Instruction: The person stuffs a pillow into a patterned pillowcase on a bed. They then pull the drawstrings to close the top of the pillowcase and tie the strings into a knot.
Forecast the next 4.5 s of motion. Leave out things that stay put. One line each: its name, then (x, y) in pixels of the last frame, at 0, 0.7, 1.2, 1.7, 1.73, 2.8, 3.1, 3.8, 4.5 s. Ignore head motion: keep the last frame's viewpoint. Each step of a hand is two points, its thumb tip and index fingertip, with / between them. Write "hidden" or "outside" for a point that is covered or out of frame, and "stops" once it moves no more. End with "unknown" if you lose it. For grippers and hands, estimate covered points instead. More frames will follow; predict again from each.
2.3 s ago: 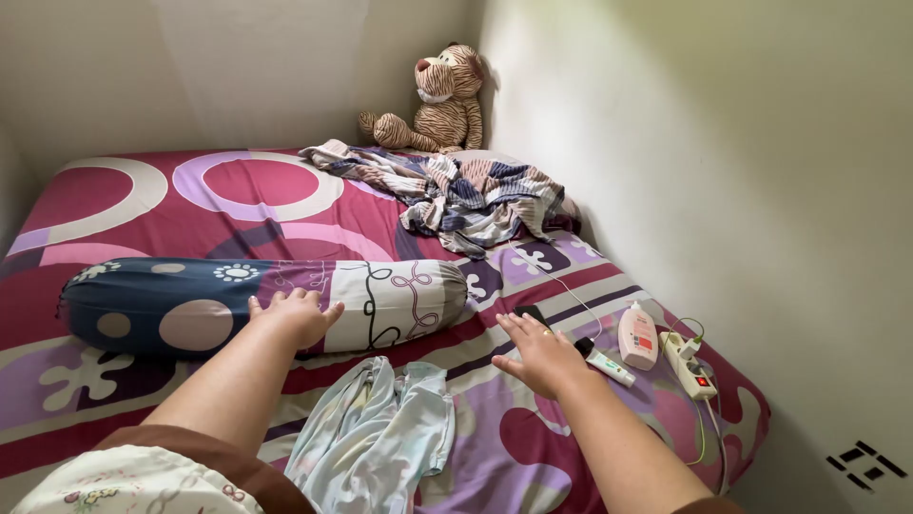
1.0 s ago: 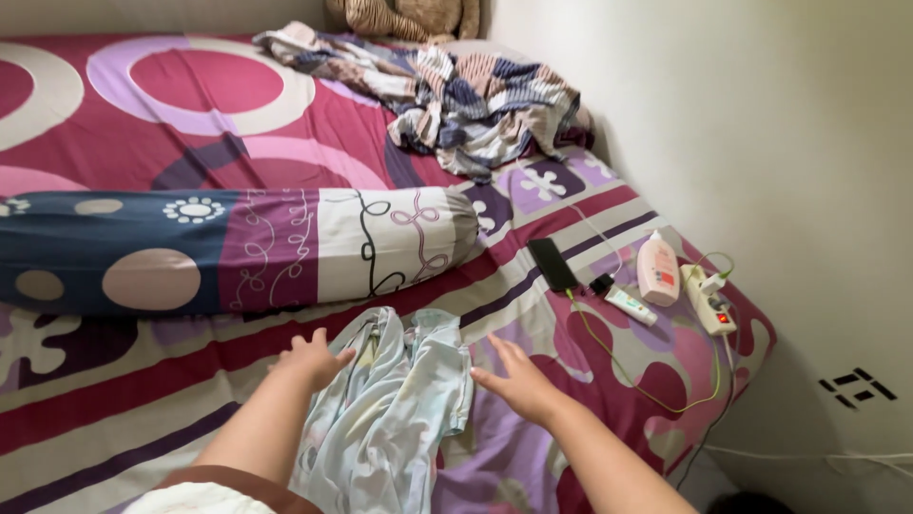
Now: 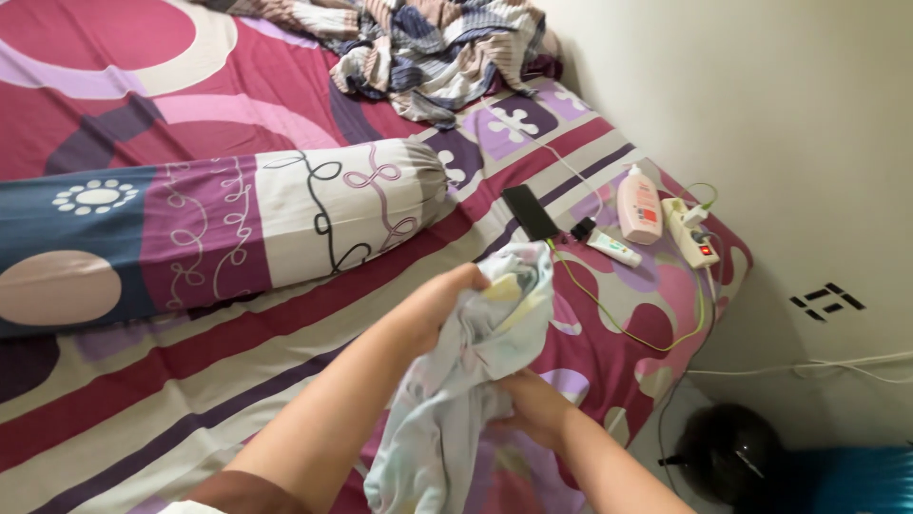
pale blue patterned cloth: (468, 364) (622, 442) outside outside outside outside outside hidden hidden
left hand: (484, 282)/(503, 297) (631, 366)/(656, 405) outside outside outside outside outside (636, 333)/(624, 344) (450, 249)/(442, 258)
right hand: (486, 369)/(476, 357) (696, 388)/(635, 387) outside unknown

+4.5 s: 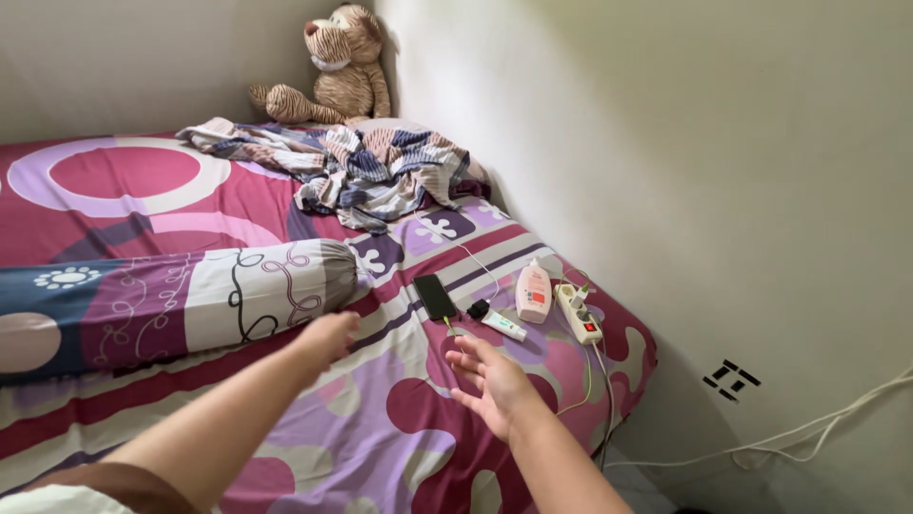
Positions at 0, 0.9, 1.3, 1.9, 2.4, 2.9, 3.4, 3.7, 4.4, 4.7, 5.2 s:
bolster pillow in patterned drawstring case: (150, 308) (150, 308) (184, 292) (231, 309) (217, 303) (237, 161) (339, 218) (275, 240) (258, 296) (294, 304) (296, 325)
left hand: (357, 322)/(358, 331) (322, 263)/(309, 257) (299, 257)/(277, 229) (284, 277)/(273, 278) (239, 301)/(241, 268) (293, 193)/(288, 161) (244, 181)/(250, 152) (241, 269)/(283, 233) (227, 221)/(263, 214) (259, 277)/(267, 282) (266, 281)/(269, 283)
right hand: (473, 340)/(458, 343) (403, 288)/(408, 296) (367, 294)/(377, 300) (340, 267)/(364, 276) (326, 251)/(340, 251) (298, 137)/(313, 120) (284, 242)/(285, 222) (283, 294)/(280, 277) (267, 249)/(282, 240) (247, 276)/(252, 281) (266, 279)/(271, 288)

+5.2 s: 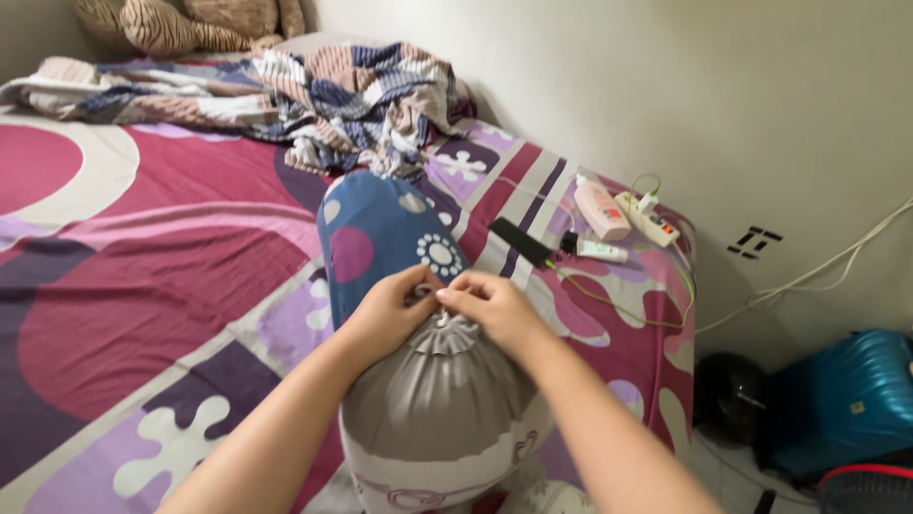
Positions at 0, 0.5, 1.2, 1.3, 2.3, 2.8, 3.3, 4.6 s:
bolster pillow in patterned drawstring case: (417, 336) (434, 337) (415, 335) (411, 334) (413, 320) (415, 325) (411, 317) (421, 326)
left hand: (438, 298)/(436, 298) (450, 293)/(448, 297) (374, 257)/(376, 260) (373, 262)/(375, 261) (425, 284)/(427, 289) (423, 280)/(432, 288) (436, 311)/(434, 288) (420, 278)/(427, 275)
right hand: (444, 295)/(446, 304) (499, 317)/(474, 333) (431, 309)/(438, 316) (434, 296)/(441, 305) (465, 267)/(460, 266) (451, 308)/(456, 296) (454, 287)/(459, 273) (440, 306)/(437, 290)

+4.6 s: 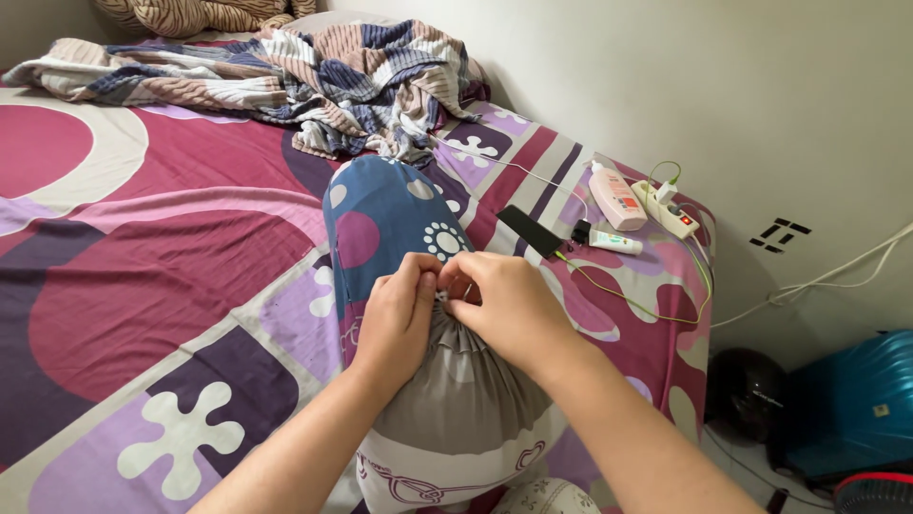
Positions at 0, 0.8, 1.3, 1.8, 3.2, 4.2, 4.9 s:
left hand: (431, 275)/(438, 272) (432, 285)/(436, 282) (445, 283)/(442, 285) (444, 279)/(443, 283) (439, 275)/(439, 281) (452, 274)/(449, 278) (457, 289)/(461, 288)
right hand: (452, 305)/(448, 288) (452, 286)/(459, 284) (461, 287)/(472, 279) (459, 294)/(468, 291) (477, 282)/(483, 293) (456, 292)/(467, 284) (471, 291)/(479, 304)

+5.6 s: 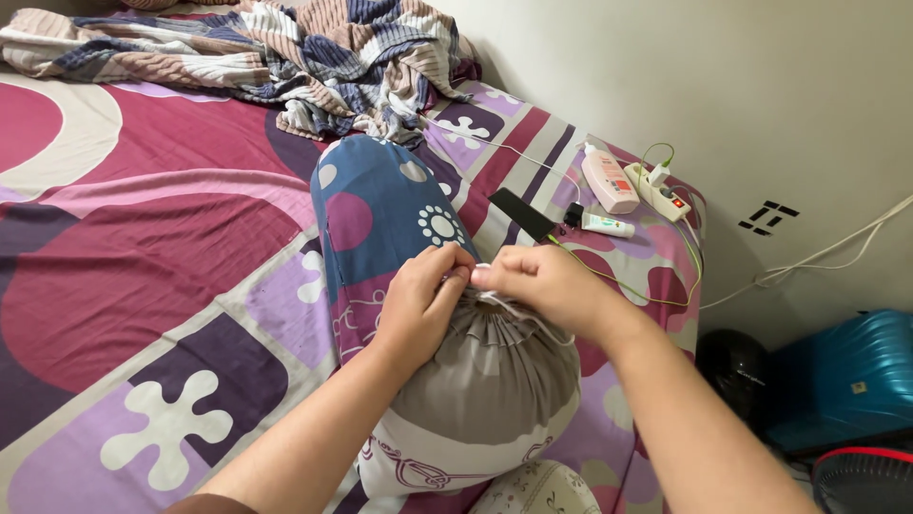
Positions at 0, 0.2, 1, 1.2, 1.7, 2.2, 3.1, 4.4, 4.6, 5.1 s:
left hand: (465, 272)/(467, 271) (475, 294)/(473, 279) (490, 309)/(488, 280) (488, 307)/(487, 280) (475, 302)/(473, 276) (474, 301)/(474, 276) (478, 300)/(476, 276) (481, 277)/(479, 269) (487, 278)/(480, 270) (476, 263)/(472, 265)
right hand: (480, 277)/(490, 300) (487, 291)/(505, 303) (504, 270)/(501, 280) (542, 222)/(530, 246) (571, 197)/(554, 209) (537, 234)/(524, 247) (662, 162)/(627, 180) (493, 267)/(499, 269) (502, 265)/(501, 268) (497, 261)/(504, 252)

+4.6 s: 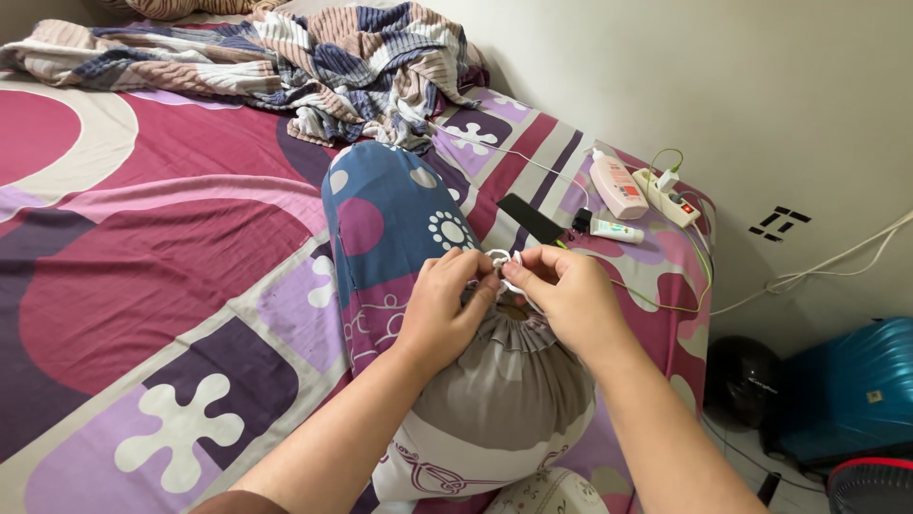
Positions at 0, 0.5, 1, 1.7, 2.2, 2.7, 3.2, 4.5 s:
left hand: (495, 282)/(488, 275) (484, 267)/(480, 270) (493, 270)/(490, 268) (491, 271)/(488, 266) (497, 276)/(496, 266) (499, 279)/(499, 280) (497, 334)/(493, 314) (519, 319)/(504, 316)
right hand: (510, 269)/(509, 272) (506, 265)/(513, 256) (512, 277)/(520, 271) (516, 303)/(525, 295) (520, 306)/(531, 318) (511, 297)/(519, 292) (538, 244)/(535, 246) (525, 262)/(532, 251)

